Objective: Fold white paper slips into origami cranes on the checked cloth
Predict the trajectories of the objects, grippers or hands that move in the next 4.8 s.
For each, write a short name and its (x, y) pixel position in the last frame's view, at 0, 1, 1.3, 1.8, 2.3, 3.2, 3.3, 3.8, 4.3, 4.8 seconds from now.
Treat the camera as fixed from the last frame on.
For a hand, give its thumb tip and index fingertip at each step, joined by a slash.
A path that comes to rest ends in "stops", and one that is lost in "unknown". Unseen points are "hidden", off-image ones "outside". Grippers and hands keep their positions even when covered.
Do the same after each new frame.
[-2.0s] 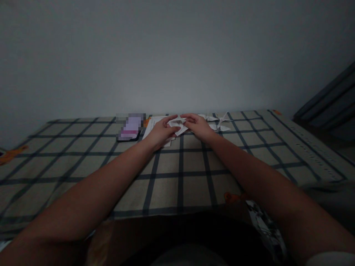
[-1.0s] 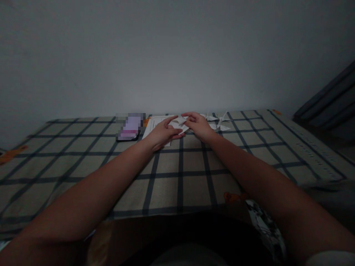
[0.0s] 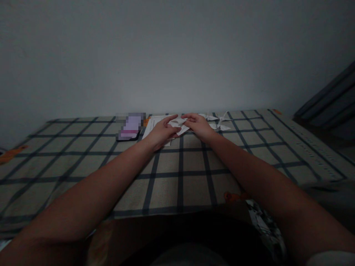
partly folded white paper slip: (180, 126) (178, 131) (179, 131) (179, 133) (179, 134) (179, 127) (180, 128) (179, 129) stops
left hand: (183, 130)/(178, 116) (181, 123)/(180, 123) (180, 121)/(179, 123) (181, 122)/(179, 121) (180, 121)/(177, 122) (178, 123)/(179, 117) (178, 125)/(180, 118) (180, 125)/(179, 126) (180, 125)/(178, 127) (178, 125)/(177, 128)
right hand: (183, 124)/(181, 118) (181, 125)/(179, 126) (181, 125)/(180, 127) (180, 126)/(179, 128) (179, 127)/(180, 129) (182, 121)/(184, 123) (182, 121)/(184, 122) (181, 124)/(182, 126) stops

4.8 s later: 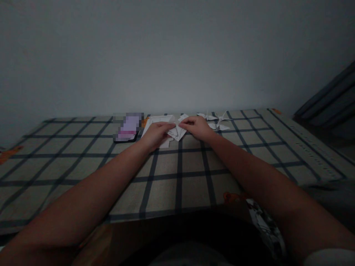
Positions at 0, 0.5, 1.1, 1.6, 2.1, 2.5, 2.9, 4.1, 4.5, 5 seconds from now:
partly folded white paper slip: (177, 131) (177, 131) (178, 130) (180, 124) (180, 128) (178, 129) (178, 130) (179, 132) stops
left hand: (177, 125)/(176, 128) (176, 125)/(175, 128) (177, 125)/(176, 128) (172, 120)/(177, 120) (178, 126)/(179, 124) (178, 126)/(178, 125) (178, 127)/(175, 126) (180, 128)/(178, 130) (181, 129)/(177, 132) (181, 130)/(177, 132)
right hand: (180, 125)/(179, 127) (179, 126)/(179, 127) (180, 125)/(180, 127) (182, 120)/(183, 122) (180, 122)/(183, 124) (179, 123)/(182, 124) (179, 124)/(182, 126) (180, 121)/(180, 123) (181, 120)/(181, 122) (181, 117)/(182, 123)

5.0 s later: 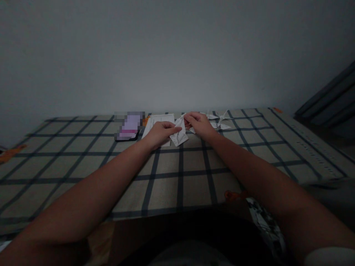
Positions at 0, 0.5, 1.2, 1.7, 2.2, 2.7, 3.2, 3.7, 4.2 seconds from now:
left hand: (182, 128)/(178, 131) (180, 127)/(181, 129) (180, 128)/(180, 130) (178, 124)/(177, 125) (178, 124)/(178, 125) (179, 123)/(178, 125) (180, 124)/(179, 125) (179, 125)/(179, 117) (180, 127)/(177, 114)
right hand: (182, 116)/(183, 122) (180, 120)/(185, 126) (180, 122)/(183, 127) stops

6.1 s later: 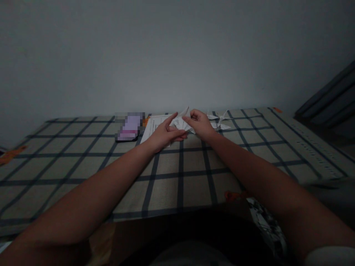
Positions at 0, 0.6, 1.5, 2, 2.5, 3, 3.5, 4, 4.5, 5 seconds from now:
partly folded white paper slip: (182, 123) (181, 124) (181, 126) (180, 126) (177, 126) (176, 127) (174, 123) (174, 122) (179, 128) (179, 126)
left hand: (185, 131)/(178, 114) (183, 130)/(177, 113) (182, 129)/(177, 114) (183, 133)/(179, 116) (180, 126)/(174, 114) unknown
right hand: (182, 118)/(190, 121) (181, 120)/(187, 123) (180, 121)/(186, 124) (181, 121)/(187, 123) (180, 118)/(180, 119) (178, 123)/(182, 129) (177, 128)/(177, 126) (176, 129)/(179, 131) (180, 123)/(180, 123) (181, 119)/(183, 121)

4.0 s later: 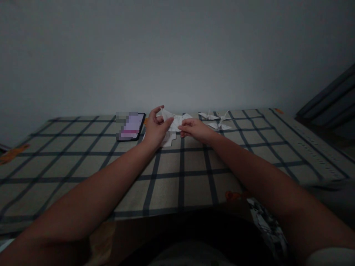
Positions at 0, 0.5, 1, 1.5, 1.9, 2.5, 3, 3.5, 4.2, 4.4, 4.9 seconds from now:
partly folded white paper slip: (175, 122) (180, 128) (181, 126) (183, 133) (184, 131) (182, 131) (179, 129) (180, 125) (174, 123) (176, 126) (176, 127)
left hand: (175, 119)/(163, 107) (183, 129)/(175, 112) (178, 119)/(175, 112) (183, 129)/(177, 113) (184, 131)/(179, 113) (183, 132)/(180, 115) (183, 129)/(176, 112) (181, 125)/(180, 128) (174, 124)/(173, 123) (177, 125)/(176, 125) (178, 125)/(177, 126)
right hand: (177, 128)/(180, 131) (181, 122)/(181, 123) (183, 119)/(184, 121) (180, 122)/(186, 125) (184, 117)/(185, 124) (183, 116)/(186, 127) (180, 122)/(184, 126) (181, 119)/(186, 122) (181, 128)/(177, 114) (180, 129)/(175, 123) (181, 130)/(178, 127)

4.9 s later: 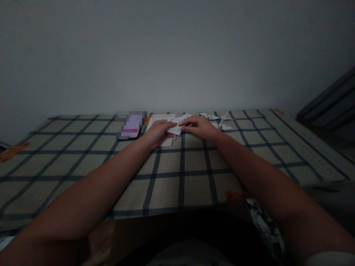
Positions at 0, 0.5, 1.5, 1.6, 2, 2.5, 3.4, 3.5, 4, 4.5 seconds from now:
left hand: (178, 124)/(177, 126) (182, 124)/(180, 127) (181, 123)/(180, 125) (182, 124)/(180, 127) (182, 123)/(179, 131) (184, 128)/(178, 134) (182, 126)/(180, 128) (182, 126)/(180, 127) (182, 130)/(180, 130) (179, 123)/(177, 121)
right hand: (181, 129)/(179, 127) (183, 124)/(183, 126) (181, 122)/(181, 124) (182, 122)/(181, 125) (183, 120)/(182, 124) (184, 120)/(184, 125) (183, 123)/(187, 127) (183, 122)/(186, 128) (180, 123)/(181, 125) (185, 120)/(186, 123)

